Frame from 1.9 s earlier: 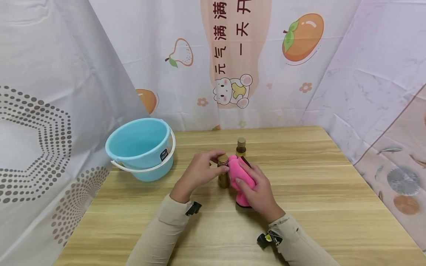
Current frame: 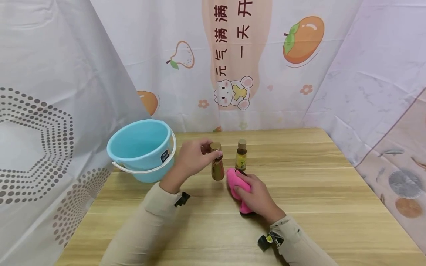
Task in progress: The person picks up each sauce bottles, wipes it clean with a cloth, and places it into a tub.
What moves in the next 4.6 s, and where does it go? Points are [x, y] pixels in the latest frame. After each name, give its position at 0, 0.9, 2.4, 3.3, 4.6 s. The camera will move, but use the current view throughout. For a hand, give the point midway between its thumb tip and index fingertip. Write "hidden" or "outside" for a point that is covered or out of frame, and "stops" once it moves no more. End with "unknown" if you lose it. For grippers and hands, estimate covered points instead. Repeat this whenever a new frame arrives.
brown sauce bottle with gold cap: [217, 163] [172, 128] [154, 134] [155, 141] [158, 140]
left hand: [217, 152] [168, 107] [148, 118] [150, 130] [154, 123]

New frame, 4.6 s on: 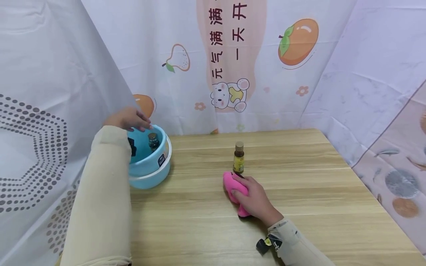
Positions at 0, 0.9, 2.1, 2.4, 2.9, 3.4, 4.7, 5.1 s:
sauce bottle with yellow label: [239, 159] [239, 159] [233, 167] [230, 174] [230, 178] stops
pink cloth: [236, 192] [263, 184] [273, 171] [258, 176] [247, 182] [247, 183] [247, 187] [246, 189]
left hand: [150, 126] [220, 138] [235, 154] [232, 162] [233, 168] stops
right hand: [232, 184] [260, 178] [274, 162] [257, 166] [243, 170] [243, 171] [239, 176] [240, 179]

